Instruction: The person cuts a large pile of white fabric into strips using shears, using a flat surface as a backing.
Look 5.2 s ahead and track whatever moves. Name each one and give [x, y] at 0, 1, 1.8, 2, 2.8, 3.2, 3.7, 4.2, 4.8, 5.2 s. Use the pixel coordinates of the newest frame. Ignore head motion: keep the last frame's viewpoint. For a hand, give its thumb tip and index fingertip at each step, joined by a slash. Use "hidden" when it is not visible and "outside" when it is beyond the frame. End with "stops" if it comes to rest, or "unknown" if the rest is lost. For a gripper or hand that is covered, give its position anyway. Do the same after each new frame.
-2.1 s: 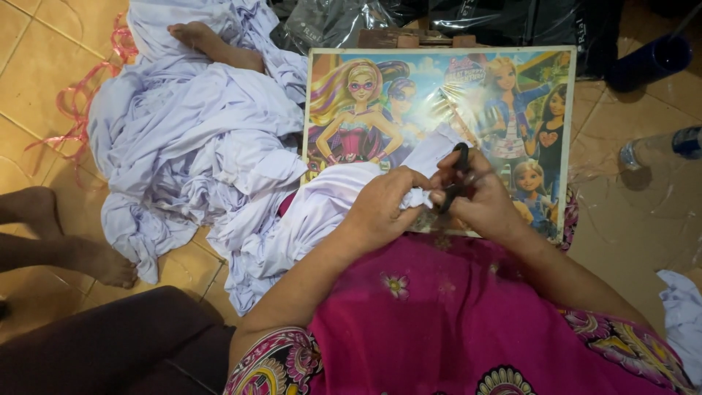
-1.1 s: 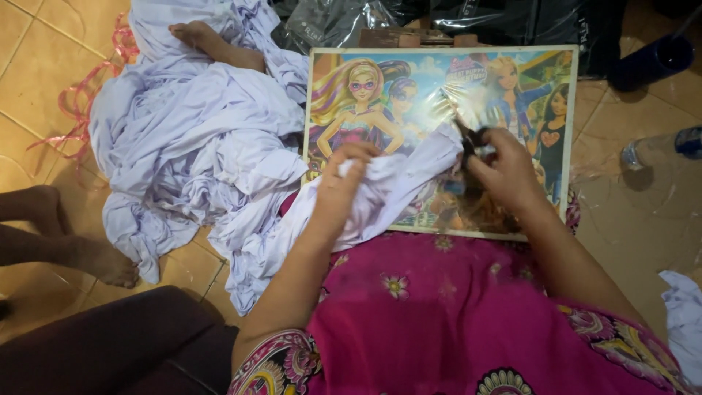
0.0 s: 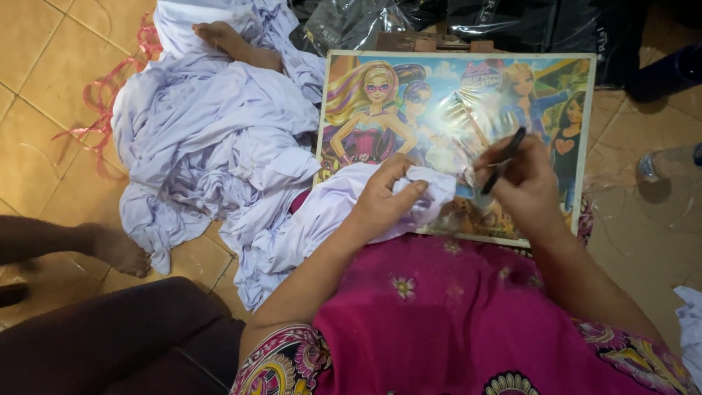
black-handled scissors: [496, 171] [466, 183] [453, 194] [468, 187] [476, 188] [458, 193] [459, 195] [466, 195] [456, 199] [452, 200]
left hand: [426, 184]/[418, 183] [438, 199]/[442, 185] [420, 181]/[419, 173] [427, 189]/[427, 181] [433, 192]/[435, 182] [441, 204]/[442, 198] [437, 200]/[441, 196] [442, 205]/[447, 189] [414, 177]/[418, 167] [415, 185]/[420, 175]
right hand: [476, 173]/[496, 151] [461, 184]/[471, 160] [458, 209]/[477, 202] [467, 201]/[479, 199] [472, 199]/[476, 195] [456, 198]/[460, 175] [463, 197]/[467, 175] [462, 195]/[465, 178] [464, 224]/[481, 210] [455, 219]/[477, 207]

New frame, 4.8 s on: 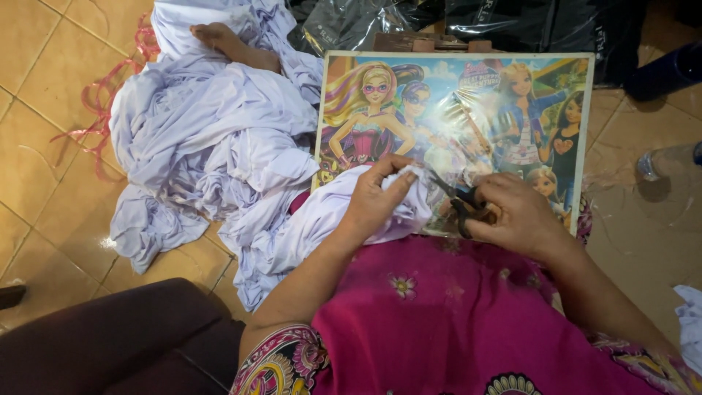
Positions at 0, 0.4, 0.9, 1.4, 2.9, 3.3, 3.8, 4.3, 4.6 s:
black-handled scissors: [456, 197] [452, 199] [450, 201] [455, 201] [455, 165] outside [560, 112] [501, 174] [514, 159]
white fabric garment: [342, 202] [341, 201] [339, 201] [341, 202] [413, 157] [451, 137] [439, 150] [440, 176] [437, 180]
left hand: [414, 176]/[417, 166] [414, 185]/[420, 174] [414, 180]/[423, 171] [424, 187]/[428, 179] [390, 72]/[408, 51] [329, 37]/[335, 68] [377, 94]/[398, 80] [406, 127]/[418, 108] [414, 136]/[437, 130]
right hand: [464, 223]/[480, 209] [455, 218]/[477, 206] [458, 228]/[475, 214] [460, 219]/[476, 212] [432, 173]/[452, 125] outside [530, 129]/[560, 83] [471, 191]/[485, 163] [481, 165]/[503, 147]

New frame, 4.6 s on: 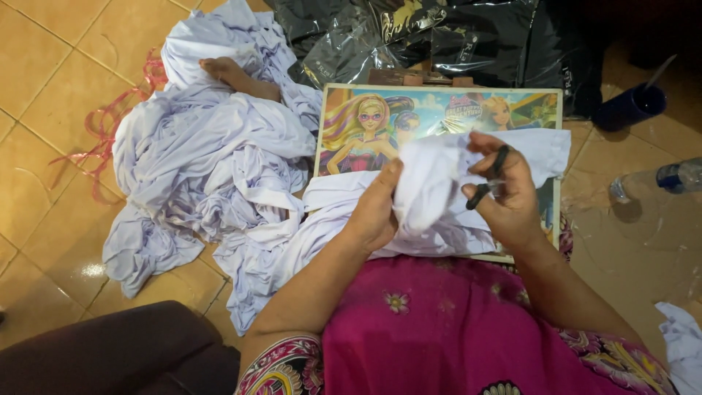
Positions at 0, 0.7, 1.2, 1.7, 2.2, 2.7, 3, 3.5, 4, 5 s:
black-handled scissors: [489, 179] [600, 142] [574, 113] [468, 189] [456, 187] [478, 172] [453, 216] [458, 210] [457, 200] [462, 202]
white fabric garment: [422, 200] [438, 200] [432, 196] [417, 193] [417, 190] [407, 193] stops
left hand: [400, 160]/[421, 154] [409, 188]/[419, 180] [392, 166]/[388, 167] [379, 162]/[385, 164] [383, 173]/[388, 175] [393, 205]/[398, 210] [405, 182]/[415, 221] [383, 178]/[388, 196] [382, 187]/[411, 189] [401, 194]/[414, 217]
right hand: [460, 185]/[479, 168] [559, 149]/[581, 130] [529, 121]/[559, 113] [439, 201]/[457, 178] [432, 196]/[451, 178] [451, 180]/[469, 163] [436, 233]/[441, 204] [451, 224]/[464, 215] [464, 213]/[477, 200] [449, 217]/[455, 192]

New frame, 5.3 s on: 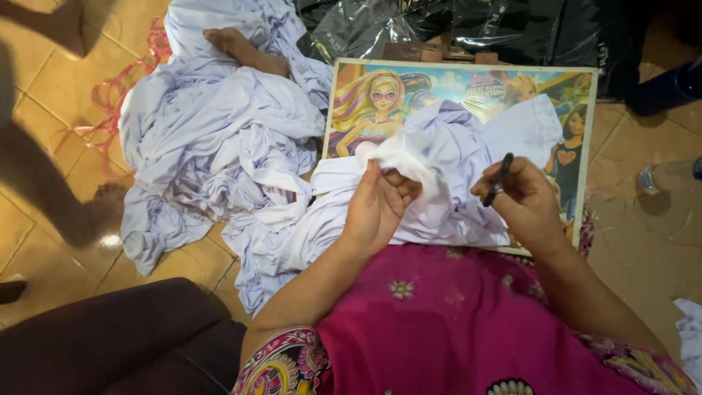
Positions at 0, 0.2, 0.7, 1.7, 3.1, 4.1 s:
black-handled scissors: [497, 181] [472, 202] [458, 194] [501, 191] [458, 212] [464, 206]
left hand: [367, 159]/[394, 180] [351, 151]/[398, 146] [365, 157]/[414, 152] [391, 176]/[431, 170] [400, 181]/[413, 186] [396, 173]/[414, 175]
right hand: [476, 190]/[488, 174] [463, 216]/[477, 212] [454, 212]/[472, 204] [471, 208]/[478, 192] [460, 227]/[475, 221] [476, 220]/[481, 218]

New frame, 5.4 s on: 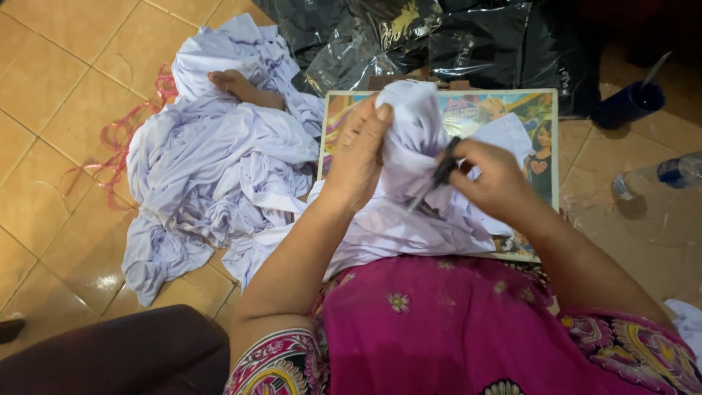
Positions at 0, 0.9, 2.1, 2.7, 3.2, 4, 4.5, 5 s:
black-handled scissors: [441, 171] hidden [491, 181] [493, 174] [488, 195] [459, 213] [447, 214] [445, 214]
white fabric garment: [408, 181] [374, 115] [403, 213] [398, 212] [391, 197] [409, 209] [411, 209] [414, 205]
left hand: [387, 105]/[399, 100] [233, 68]/[188, 0] [272, 293]/[274, 290] [335, 237]/[342, 214] [448, 222]/[456, 197] [407, 194]/[411, 190] stops
right hand: [444, 172]/[447, 158] [421, 158]/[409, 164] [499, 194]/[485, 178] [497, 189]/[495, 170] [471, 208]/[474, 184] [465, 222]/[474, 219] [463, 233]/[475, 225] [463, 235]/[477, 225]

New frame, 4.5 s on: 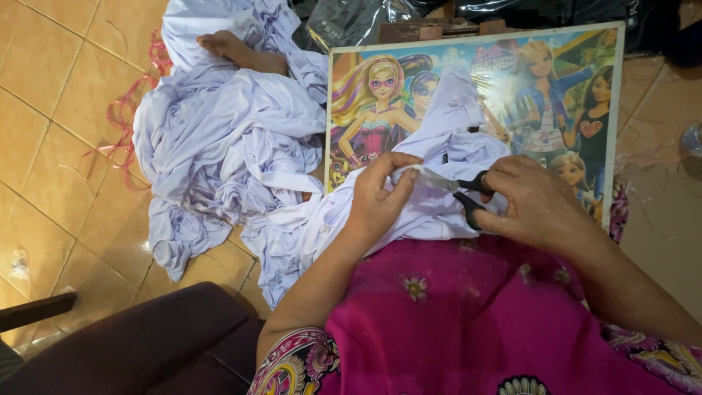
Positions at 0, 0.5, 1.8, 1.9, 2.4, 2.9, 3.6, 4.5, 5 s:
black-handled scissors: [461, 190] [460, 189] [468, 177] [469, 176] [459, 178] [468, 173] [500, 172] [494, 176] [474, 195]
white fabric garment: [419, 189] [422, 185] [382, 183] [391, 183] [410, 179] [393, 174] [400, 177] [398, 180] [405, 184]
left hand: [413, 171]/[417, 163] [415, 171]/[418, 166] [264, 129]/[247, 126] [332, 139]/[324, 131] [411, 181]/[414, 166] [455, 201]/[451, 201] [435, 177]/[434, 180] [434, 181]/[436, 171] [411, 165]/[412, 158]
right hand: [479, 211]/[493, 202] [479, 213]/[495, 201] [469, 195]/[465, 160] [464, 197]/[462, 158] [451, 195]/[447, 160] [463, 193]/[458, 157] [465, 190]/[483, 151] [472, 187]/[470, 161] [482, 220]/[494, 205]

